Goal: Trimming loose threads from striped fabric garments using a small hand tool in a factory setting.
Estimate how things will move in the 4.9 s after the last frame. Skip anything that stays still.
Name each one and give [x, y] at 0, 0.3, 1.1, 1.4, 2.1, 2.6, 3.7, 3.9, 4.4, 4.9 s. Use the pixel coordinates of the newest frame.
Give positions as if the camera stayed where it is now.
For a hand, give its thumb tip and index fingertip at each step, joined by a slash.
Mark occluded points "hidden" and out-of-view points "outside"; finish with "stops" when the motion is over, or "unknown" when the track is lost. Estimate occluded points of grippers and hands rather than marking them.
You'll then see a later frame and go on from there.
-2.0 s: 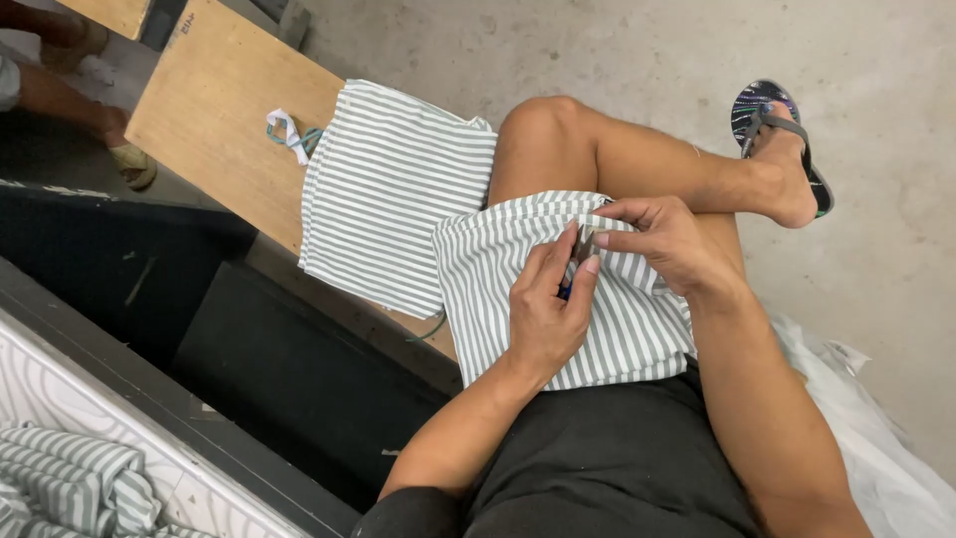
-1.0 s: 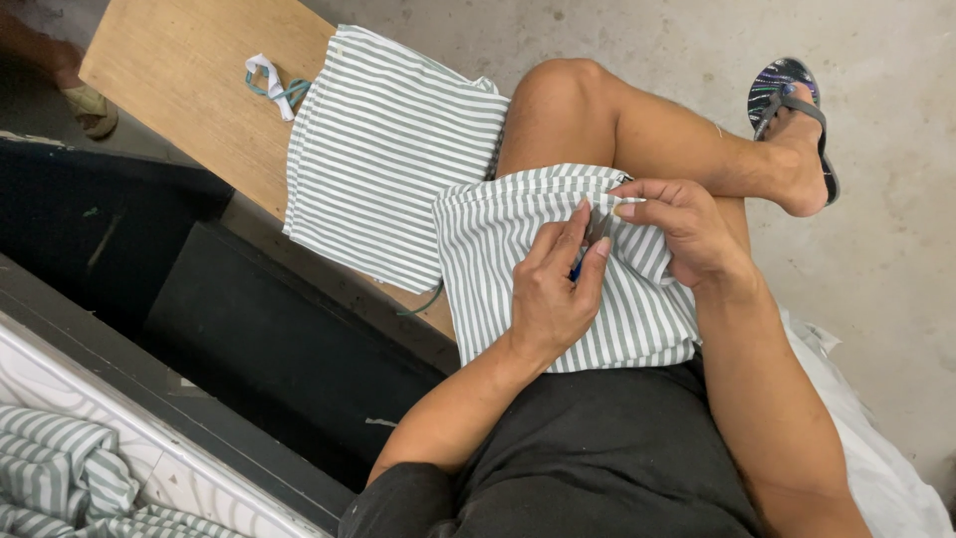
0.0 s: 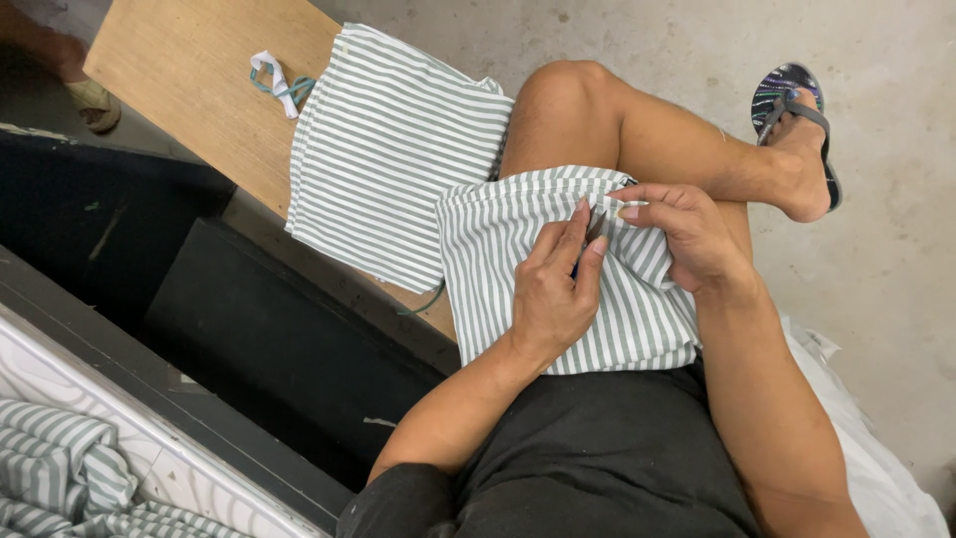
right hand: [633, 214]/[619, 201] [628, 214]/[614, 199] [628, 214]/[614, 199] [623, 217]/[610, 200] [625, 212]/[610, 196] [626, 213]/[611, 197] [618, 201]/[607, 199] stops

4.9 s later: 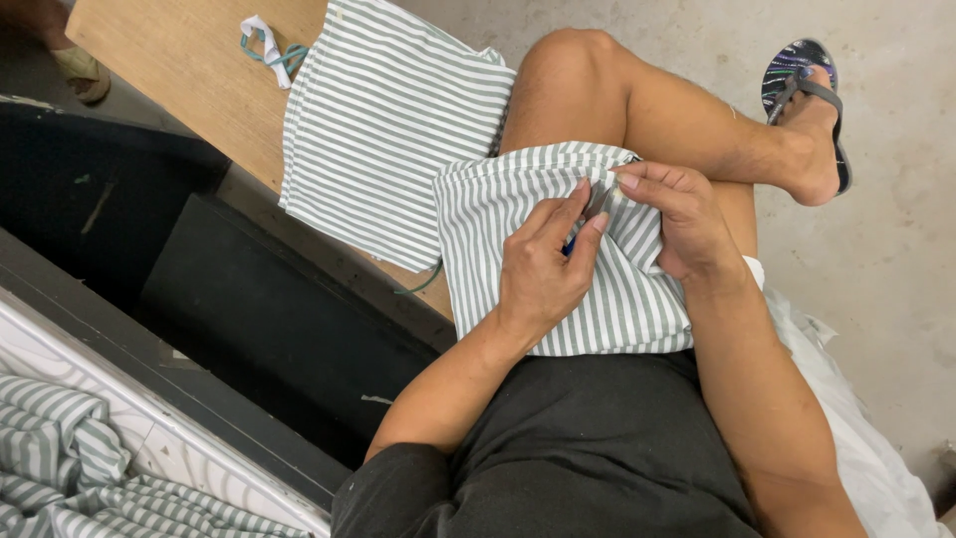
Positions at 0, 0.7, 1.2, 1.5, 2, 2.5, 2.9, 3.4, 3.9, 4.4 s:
blue-handled thread snips: [578, 227] [570, 220] [551, 198] [535, 206] [549, 223] [598, 234] [599, 234] [557, 221] [591, 223] [606, 244]
left hand: [602, 219]/[586, 183] [593, 212]/[575, 178] [568, 192]/[575, 166] [541, 185]/[543, 187] [560, 201]/[559, 205] [614, 235]/[606, 204] [616, 234]/[606, 204] [587, 203]/[567, 165] [596, 211]/[606, 195] [608, 238]/[620, 224]
right hand: [622, 178]/[609, 174] [618, 180]/[602, 177] [617, 219]/[601, 191] [659, 212]/[688, 214] [624, 195]/[637, 217] [624, 211]/[628, 217] [622, 211]/[626, 226] [619, 208]/[616, 223] [616, 220]/[614, 231] [656, 198]/[636, 225]

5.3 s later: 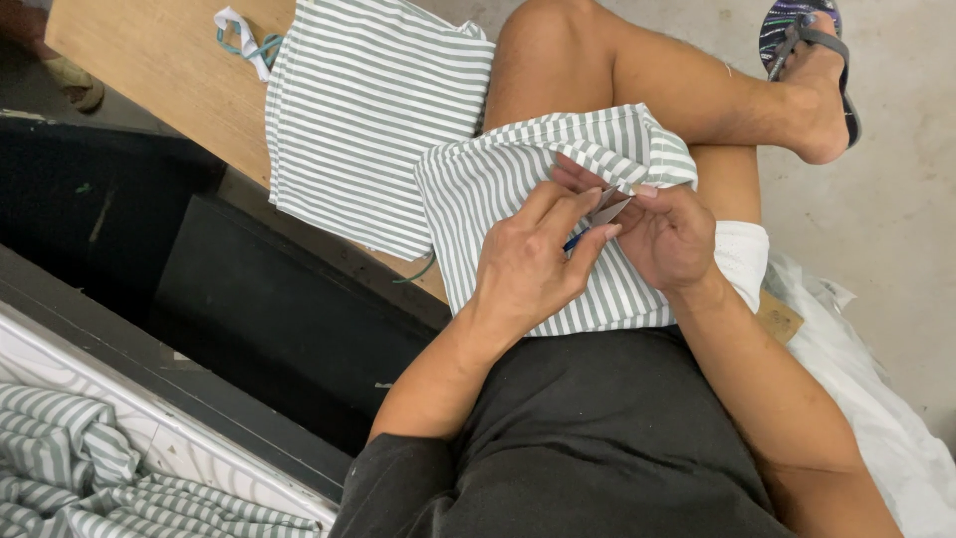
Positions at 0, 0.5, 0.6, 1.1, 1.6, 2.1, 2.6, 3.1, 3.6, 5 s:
blue-handled thread snips: [592, 221] [592, 220] [591, 220] [571, 213] [565, 264] [553, 209] [519, 195] [515, 200] [506, 191] [536, 188]
left hand: [613, 227]/[598, 197] [613, 221]/[601, 188] [612, 220]/[602, 189] [611, 211]/[580, 177] [614, 271]/[596, 272] [560, 174]/[579, 171] [548, 163]/[559, 166] [545, 164]/[553, 172] [542, 160]/[548, 160] [551, 197]/[550, 157]
right hand: [646, 195]/[604, 178] [645, 195]/[602, 180] [645, 194]/[600, 180] [640, 187]/[587, 175] [649, 199]/[580, 174] [641, 200]/[588, 176] [609, 189]/[597, 163] [625, 171]/[606, 159] [613, 173]/[603, 168] [600, 166]/[585, 170]

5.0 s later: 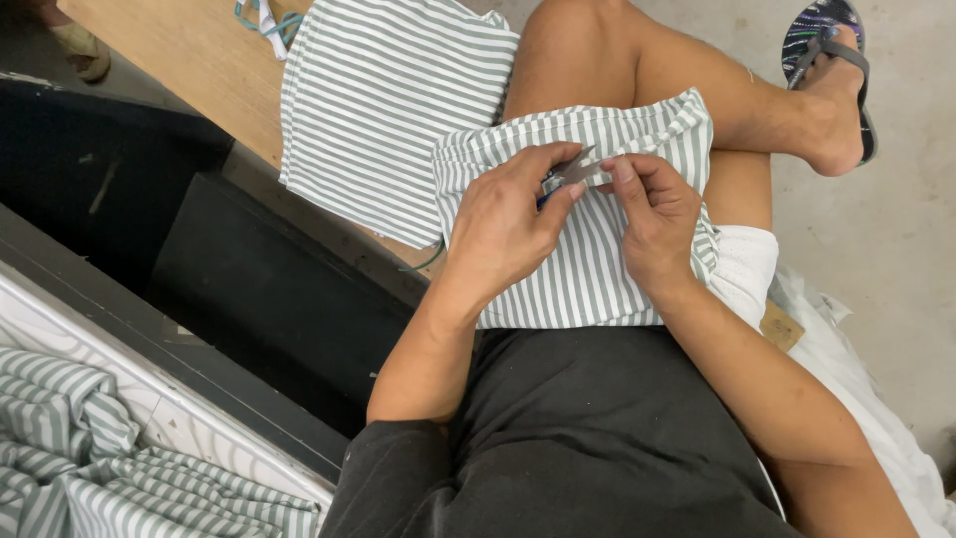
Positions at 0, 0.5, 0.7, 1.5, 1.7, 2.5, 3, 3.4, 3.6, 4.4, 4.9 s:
blue-handled thread snips: [562, 178] [574, 191] [578, 191] [581, 190] [582, 189] [550, 178] [531, 157] [539, 169] [568, 191] [536, 174] [562, 186]
left hand: [576, 188]/[577, 147] [570, 203]/[580, 182] [572, 198]/[584, 179] [576, 199]/[588, 177] [580, 198]/[591, 177] [573, 182]/[574, 146] [554, 158]/[561, 126] [575, 155]/[568, 126] [604, 181]/[591, 144] [586, 180]/[550, 175] [583, 192]/[570, 183]
right hand: [624, 161]/[608, 164] [614, 163]/[601, 168] [618, 161]/[603, 168] [626, 164]/[607, 170] [623, 164]/[606, 170] [847, 125]/outside [617, 136]/[635, 160] [627, 159]/[618, 169] [622, 165]/[609, 170] [611, 178]/[613, 161] [606, 163]/[604, 163]

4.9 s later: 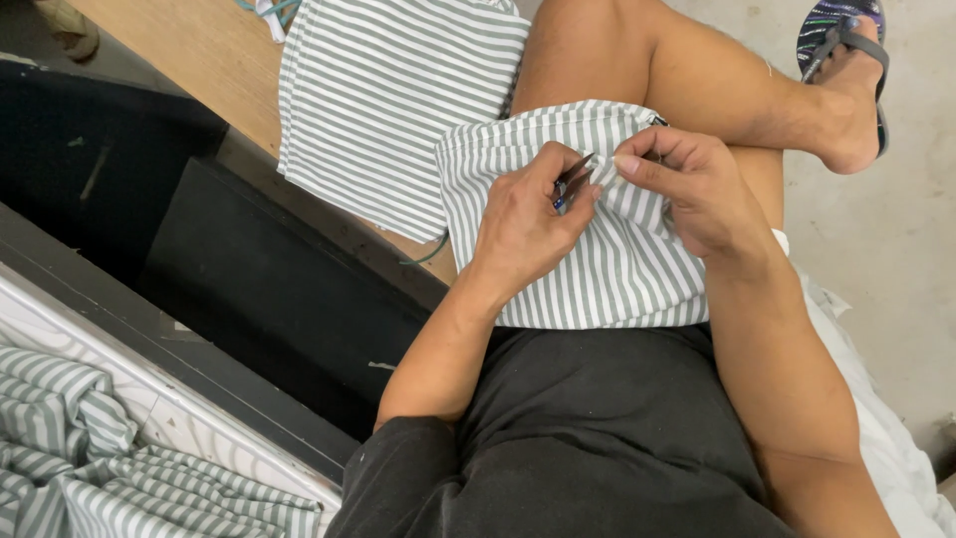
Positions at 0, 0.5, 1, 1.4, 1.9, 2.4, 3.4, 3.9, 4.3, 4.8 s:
blue-handled thread snips: [572, 182] [573, 196] [576, 200] [570, 201] [572, 199] [545, 170] [571, 194] [563, 184] [537, 172] [566, 179]
left hand: [594, 189]/[581, 180] [594, 199]/[578, 162] [598, 205]/[581, 169] [597, 204]/[580, 166] [597, 202]/[579, 164] [583, 168]/[549, 133] [606, 173]/[597, 147] [573, 155]/[569, 156] [567, 175]/[554, 140] [575, 181]/[577, 163]

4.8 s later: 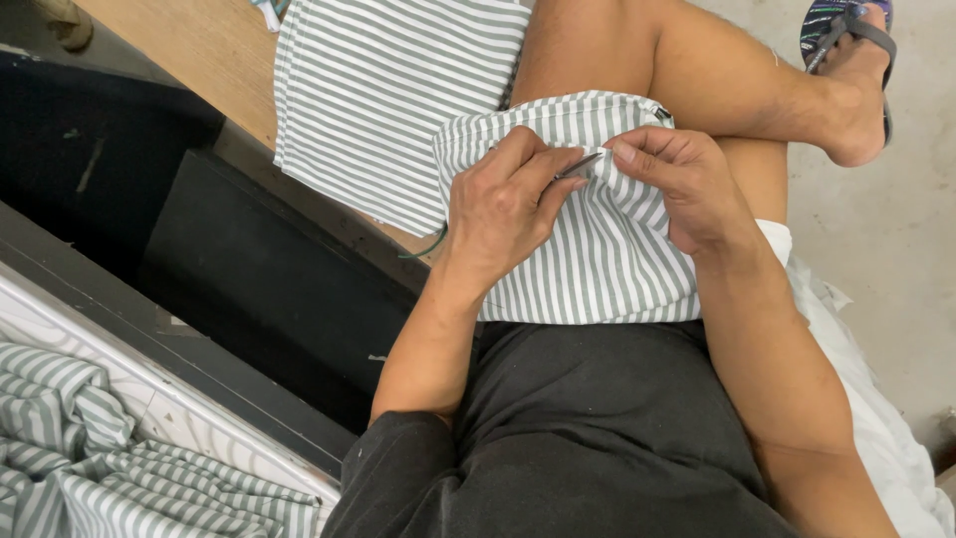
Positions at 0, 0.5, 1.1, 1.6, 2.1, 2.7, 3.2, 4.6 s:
grey and white striped garment: [574, 209] [573, 209] [573, 208] [582, 208] [594, 206] [605, 205] [600, 199] [807, 219]
blue-handled thread snips: [566, 172] [556, 174] [553, 174] [532, 147] [524, 125] [539, 93] [456, 70] [450, 160]
left hand: [576, 174]/[578, 156] [572, 176]/[572, 152] [573, 175]/[572, 151] [565, 143]/[544, 85] [566, 121]/[566, 121] [599, 114]/[598, 82] [491, 32]/[481, 14] [481, 94]/[476, 85]
right hand: [622, 146]/[612, 156] [625, 145]/[616, 152] [624, 145]/[614, 149] [620, 158]/[607, 144] [670, 104]/[662, 93] [667, 72]/[673, 103] [795, 16]/outside [858, 246]/[895, 108]

